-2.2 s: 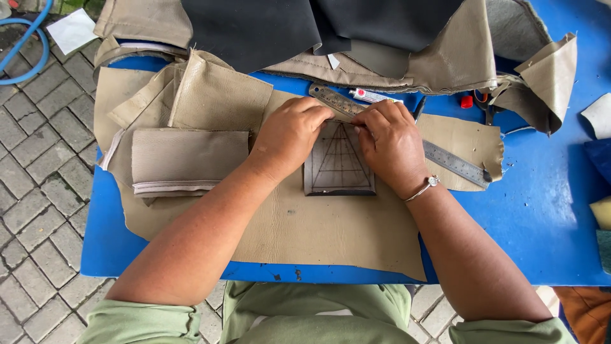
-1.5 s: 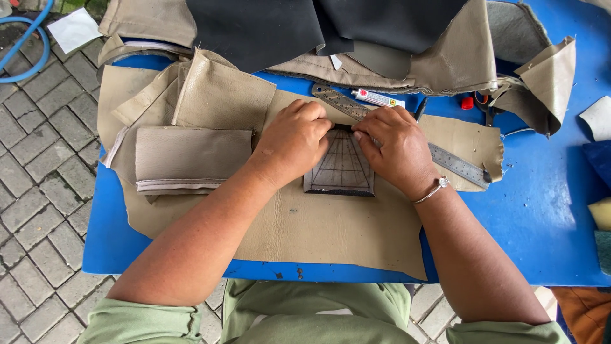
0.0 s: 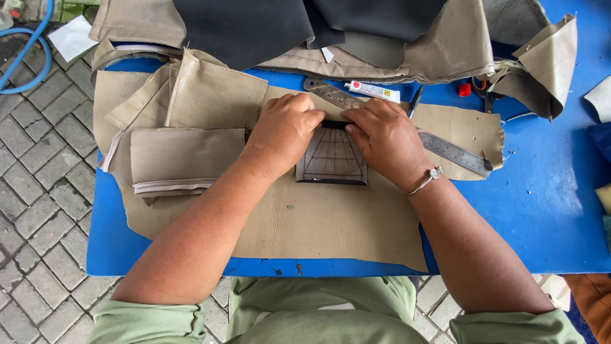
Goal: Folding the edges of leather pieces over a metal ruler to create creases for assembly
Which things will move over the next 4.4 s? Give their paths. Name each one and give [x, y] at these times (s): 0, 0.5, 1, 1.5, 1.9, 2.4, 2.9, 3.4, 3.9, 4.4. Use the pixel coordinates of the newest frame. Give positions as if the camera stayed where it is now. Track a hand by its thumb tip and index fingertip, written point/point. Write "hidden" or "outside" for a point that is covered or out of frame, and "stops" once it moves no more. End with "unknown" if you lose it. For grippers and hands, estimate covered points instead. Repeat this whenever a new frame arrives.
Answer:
left hand: [312, 124]/[318, 122] [314, 124]/[318, 123] [312, 128]/[322, 118] [313, 134]/[317, 129] [310, 133]/[315, 136] [307, 128]/[315, 129] [310, 132]/[321, 123] [309, 126]/[314, 124] [310, 135]/[312, 136] [311, 140]/[315, 132]
right hand: [348, 126]/[346, 116] [348, 129]/[351, 125] [354, 130]/[352, 123] [350, 141]/[352, 137] [348, 135]/[348, 126] [349, 131]/[350, 128] [348, 136]/[348, 124] [347, 127]/[351, 121] [351, 131]/[352, 123] [350, 138]/[351, 131]

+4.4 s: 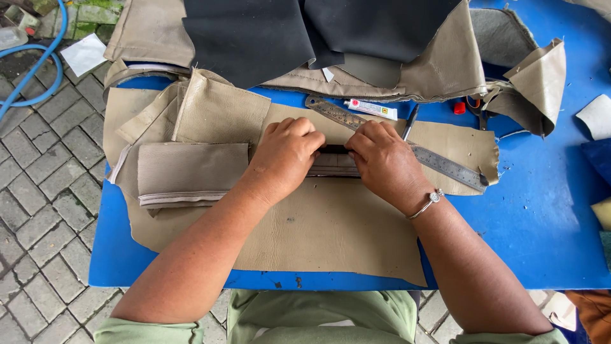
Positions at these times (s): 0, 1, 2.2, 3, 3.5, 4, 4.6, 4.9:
right hand: [350, 153]/[351, 147] [355, 148]/[358, 141] [354, 150]/[356, 141] [352, 157]/[352, 148] [354, 160]/[356, 151] [356, 162]/[357, 158] stops

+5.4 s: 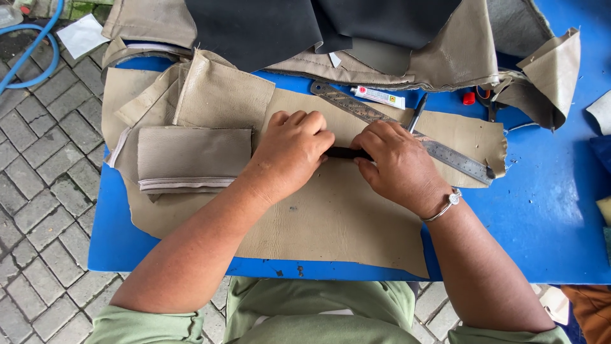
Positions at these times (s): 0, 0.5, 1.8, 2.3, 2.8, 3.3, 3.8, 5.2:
black leather piece with grid-marked backing: [344, 153] [348, 127] [345, 129] [343, 126] [344, 119] stops
left hand: [319, 158]/[321, 147] [327, 128]/[325, 133] [319, 147]/[322, 141] [318, 148]/[317, 150] [324, 151]/[323, 144] [320, 146]/[321, 148] [316, 147]/[318, 149] [320, 148]/[322, 147]
right hand: [357, 161]/[358, 148] [361, 144]/[364, 139] [357, 149]/[362, 143] [354, 149]/[360, 146] [346, 159]/[358, 147] [355, 156]/[362, 150] stops

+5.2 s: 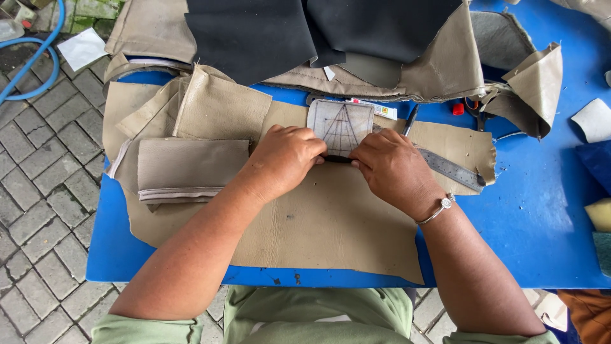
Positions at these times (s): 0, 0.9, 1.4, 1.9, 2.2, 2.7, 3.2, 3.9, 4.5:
left hand: [316, 158]/[319, 156] [317, 162]/[314, 158] [314, 162]/[314, 162] [312, 164]/[315, 163] [312, 164]/[315, 161] [316, 170]/[320, 159] [317, 164]/[318, 160] stops

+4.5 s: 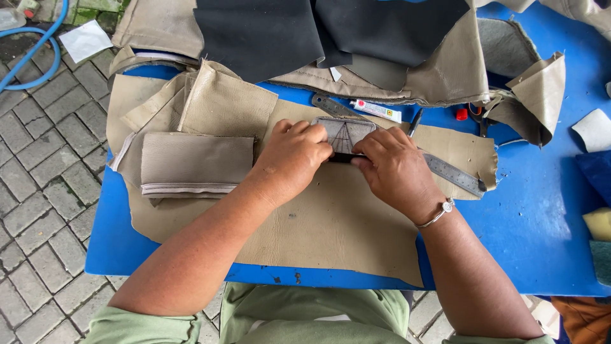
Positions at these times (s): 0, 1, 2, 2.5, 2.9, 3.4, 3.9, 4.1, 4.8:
black leather piece with grid-marked backing: [344, 140] [346, 145] [345, 154] [342, 154] [344, 153] stops
left hand: [323, 159]/[322, 158] [327, 157]/[327, 153] [323, 163]/[329, 160] [321, 157]/[322, 160] [323, 156]/[323, 155] [323, 156]/[320, 156] [324, 148]/[326, 142] [322, 155]/[328, 146] [334, 162]/[329, 141]

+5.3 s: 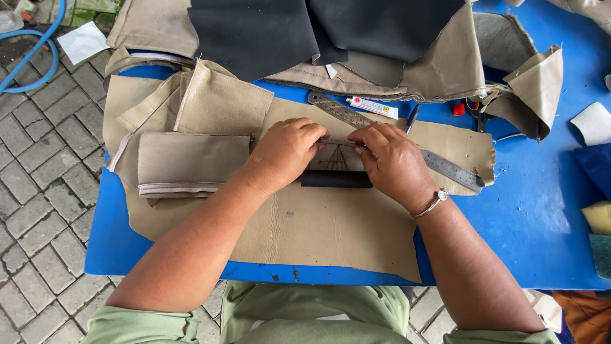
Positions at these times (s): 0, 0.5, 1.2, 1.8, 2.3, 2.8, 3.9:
black leather piece with grid-marked backing: [336, 164] [339, 146] [337, 154] [336, 161] stops
left hand: [320, 148]/[321, 138] [320, 124]/[321, 122] [318, 131]/[320, 134] [322, 137]/[320, 133] [321, 137]/[320, 135] [316, 140]/[318, 146] [320, 136]/[323, 138]
right hand: [355, 149]/[354, 139] [360, 131]/[356, 127] [361, 137]/[352, 136] [355, 142]/[353, 135] [353, 141]/[354, 135] [356, 145]/[356, 144] [352, 141]/[354, 136]

